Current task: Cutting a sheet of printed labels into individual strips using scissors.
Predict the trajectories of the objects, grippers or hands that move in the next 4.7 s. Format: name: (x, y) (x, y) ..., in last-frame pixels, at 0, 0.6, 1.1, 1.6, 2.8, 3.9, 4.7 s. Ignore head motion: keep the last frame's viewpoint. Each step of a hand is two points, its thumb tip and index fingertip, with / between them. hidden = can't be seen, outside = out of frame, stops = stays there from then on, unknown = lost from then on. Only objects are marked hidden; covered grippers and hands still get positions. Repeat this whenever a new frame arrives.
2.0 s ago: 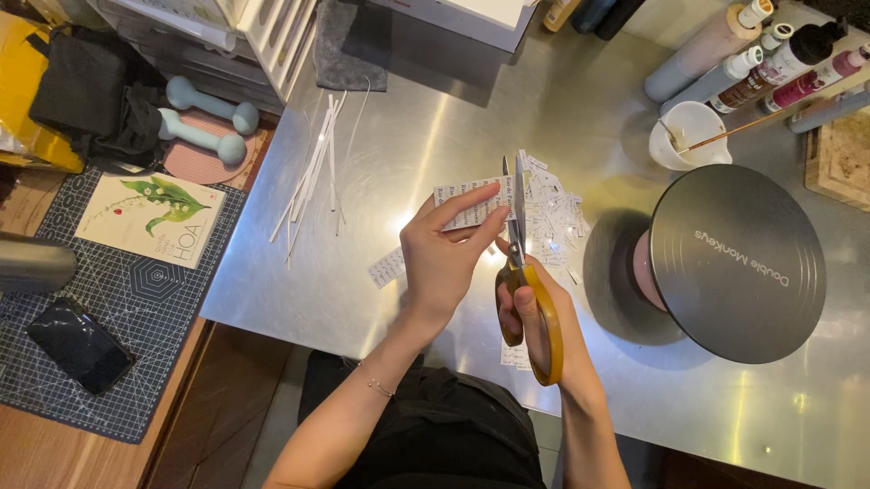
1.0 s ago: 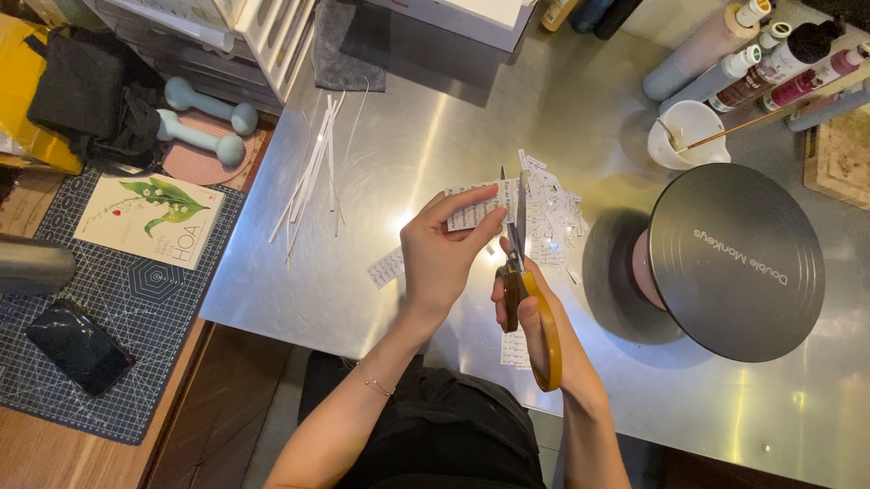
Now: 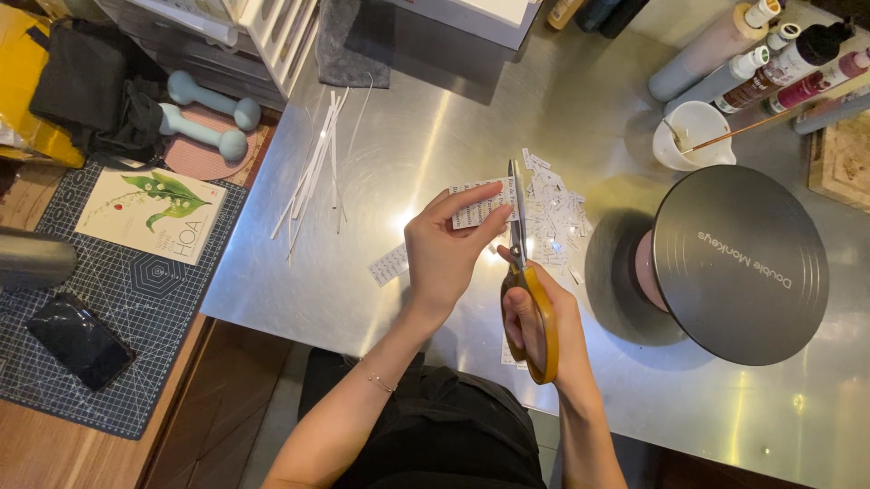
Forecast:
right hand: (509, 286)/(499, 254) (530, 299)/(505, 240) (536, 296)/(507, 235) (521, 286)/(500, 245) (531, 299)/(506, 239) (508, 283)/(497, 254) (534, 303)/(510, 234)

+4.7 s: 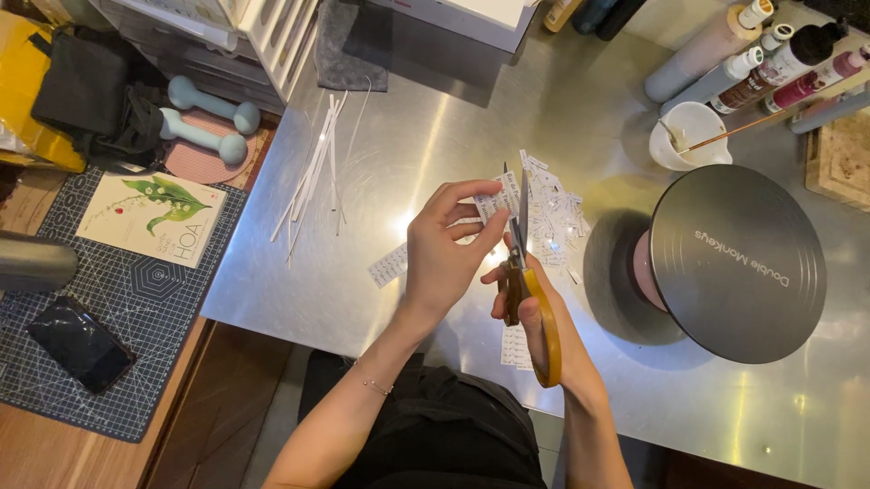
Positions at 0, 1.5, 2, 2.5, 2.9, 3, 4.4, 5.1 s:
left hand: (504, 216)/(499, 187) (508, 222)/(506, 191) (498, 214)/(497, 192) (500, 216)/(492, 189) (503, 218)/(495, 186) (503, 219)/(497, 186) (498, 213)/(497, 183) (486, 210)/(486, 187)
right hand: (532, 303)/(507, 235) (514, 288)/(501, 251) (512, 284)/(505, 254) (530, 306)/(508, 245) (527, 300)/(506, 239) (527, 298)/(506, 240) (507, 283)/(500, 250) (530, 303)/(503, 246)

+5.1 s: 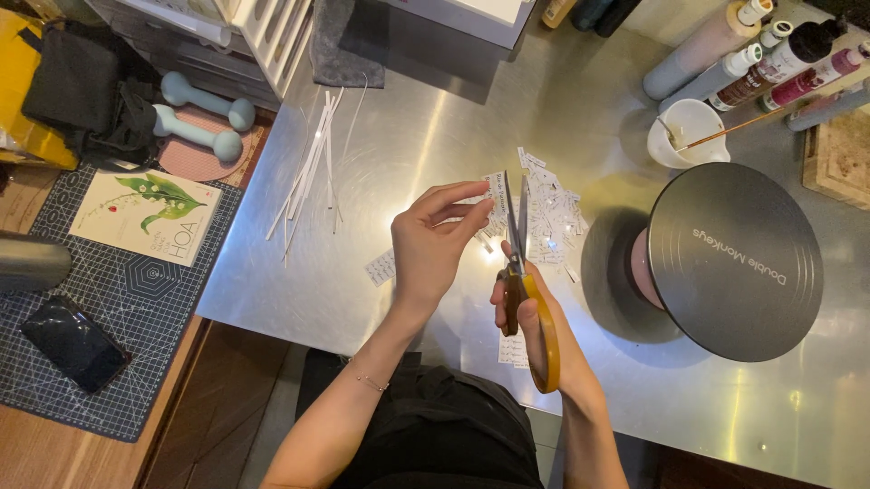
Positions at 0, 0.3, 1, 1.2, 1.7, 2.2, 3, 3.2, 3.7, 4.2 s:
yellow-handled scissors: (521, 278) (517, 278) (518, 275) (518, 274) (519, 271) (588, 262) (621, 264) (642, 255) (645, 255) (569, 292)
long printed label strip: (382, 268) (382, 268) (382, 268) (382, 268) (382, 268) (382, 268) (550, 171) (563, 224) (619, 254) (507, 205)
left hand: (487, 208)/(487, 185) (496, 215)/(495, 189) (498, 217)/(497, 189) (498, 216)/(497, 188) (502, 214)/(503, 192) (482, 172)/(484, 164) (492, 181)/(496, 170) (504, 222)/(516, 210) (559, 270)/(560, 258) (529, 185)/(526, 182)
right hand: (530, 302)/(504, 244) (526, 304)/(498, 244) (516, 294)/(498, 244) (507, 287)/(497, 248) (503, 278)/(496, 259) (583, 258)/(573, 246) (596, 261)/(607, 247) (604, 255)/(624, 232) (604, 257)/(625, 224) (581, 315)/(540, 257)

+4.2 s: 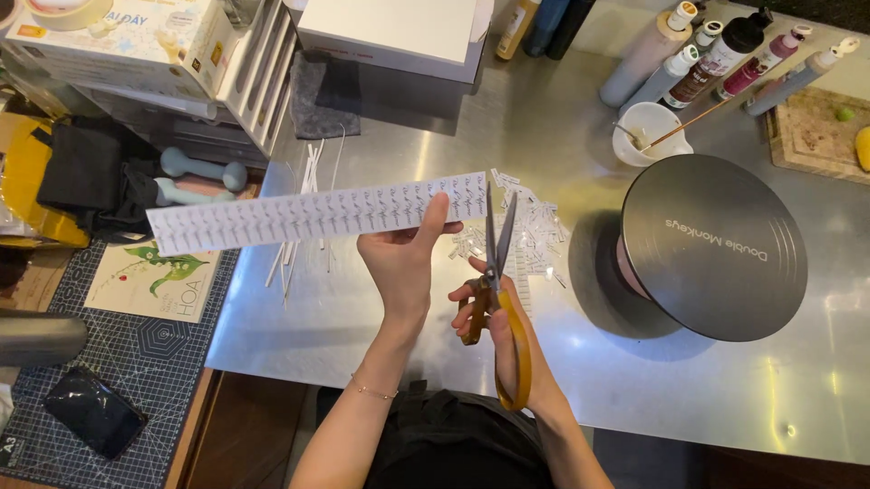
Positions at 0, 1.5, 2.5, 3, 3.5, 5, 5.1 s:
yellow-handled scissors: (495, 289) (482, 255) (455, 268) (472, 268) (471, 259) stops
long printed label strip: (319, 213) (265, 214) (279, 216) (298, 201) (272, 217) (262, 223) (262, 223)
left hand: (439, 199)/(440, 198) (412, 176)/(401, 155) (357, 170)/(341, 154) (428, 184)/(424, 178) (440, 191)/(439, 189) stops
right hand: (501, 308)/(471, 262) (479, 261)/(463, 242) (438, 278)/(443, 255) (477, 292)/(454, 246) (479, 285)/(454, 245) (472, 273)/(449, 238) (468, 271)/(452, 241)

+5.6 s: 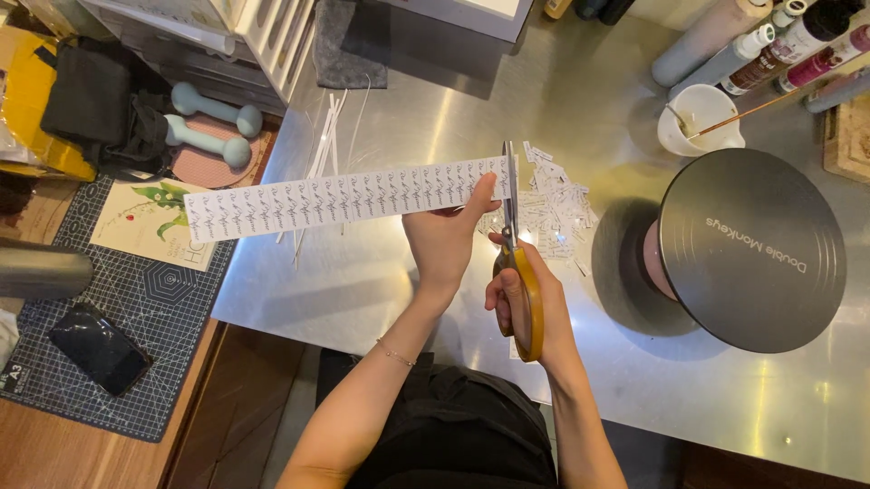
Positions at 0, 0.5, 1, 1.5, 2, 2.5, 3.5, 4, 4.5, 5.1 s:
long printed label strip: (349, 197) (369, 200) (355, 205) (349, 207) (357, 202) (362, 204) (365, 201) (369, 197) (358, 208) (371, 199)
left hand: (488, 180)/(485, 175) (478, 187)/(473, 186) (485, 188)/(484, 182) (489, 190)/(487, 184) (488, 189)/(486, 184) (484, 187)/(481, 187) (489, 191)/(488, 185) (489, 189)/(488, 180) (462, 178)/(470, 172) (491, 192)/(488, 186)
right hand: (504, 262)/(491, 238) (519, 267)/(501, 246) (527, 286)/(496, 233) (525, 281)/(496, 229) (506, 272)/(490, 237) (524, 271)/(502, 235) (518, 279)/(497, 230) (506, 272)/(493, 238) (519, 280)/(506, 237) (526, 282)/(499, 228)

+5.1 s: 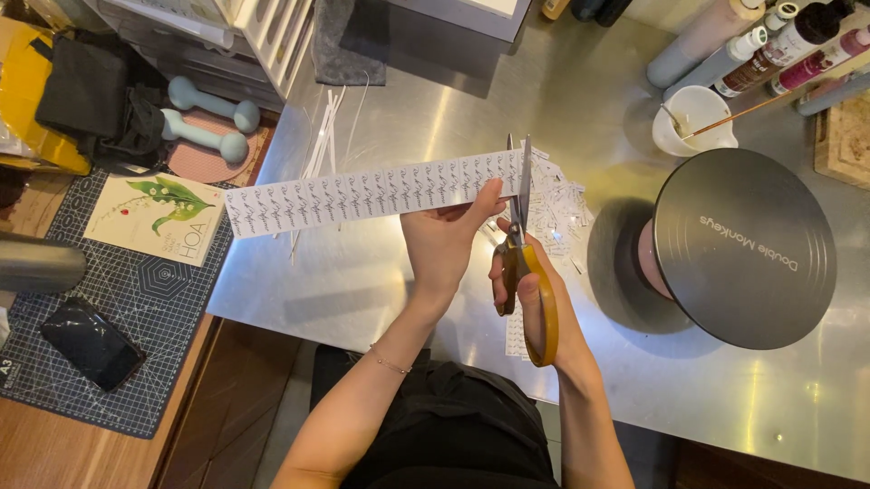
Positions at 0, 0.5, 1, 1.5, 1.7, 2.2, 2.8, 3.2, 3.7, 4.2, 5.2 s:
long printed label strip: (374, 193) (377, 190) (383, 189) (380, 193) (380, 191) (381, 192) (379, 192) (389, 188) (388, 189) (383, 193) (399, 188)
left hand: (494, 187)/(491, 181) (494, 186)/(492, 177) (493, 187)/(491, 179) (473, 175)/(472, 168) (482, 182)/(480, 174) (488, 186)/(486, 177) (488, 186)/(486, 177) (490, 187)/(488, 179) (487, 182)/(488, 177) (495, 186)/(492, 180) (476, 180)/(468, 158)
right hand: (529, 276)/(501, 223) (516, 266)/(497, 229) (510, 263)/(497, 236) (513, 278)/(497, 226) (521, 272)/(499, 220) (527, 266)/(498, 224) (515, 261)/(497, 230) (509, 259)/(498, 237) (526, 277)/(497, 225) (523, 271)/(497, 222) (507, 263)/(499, 232)

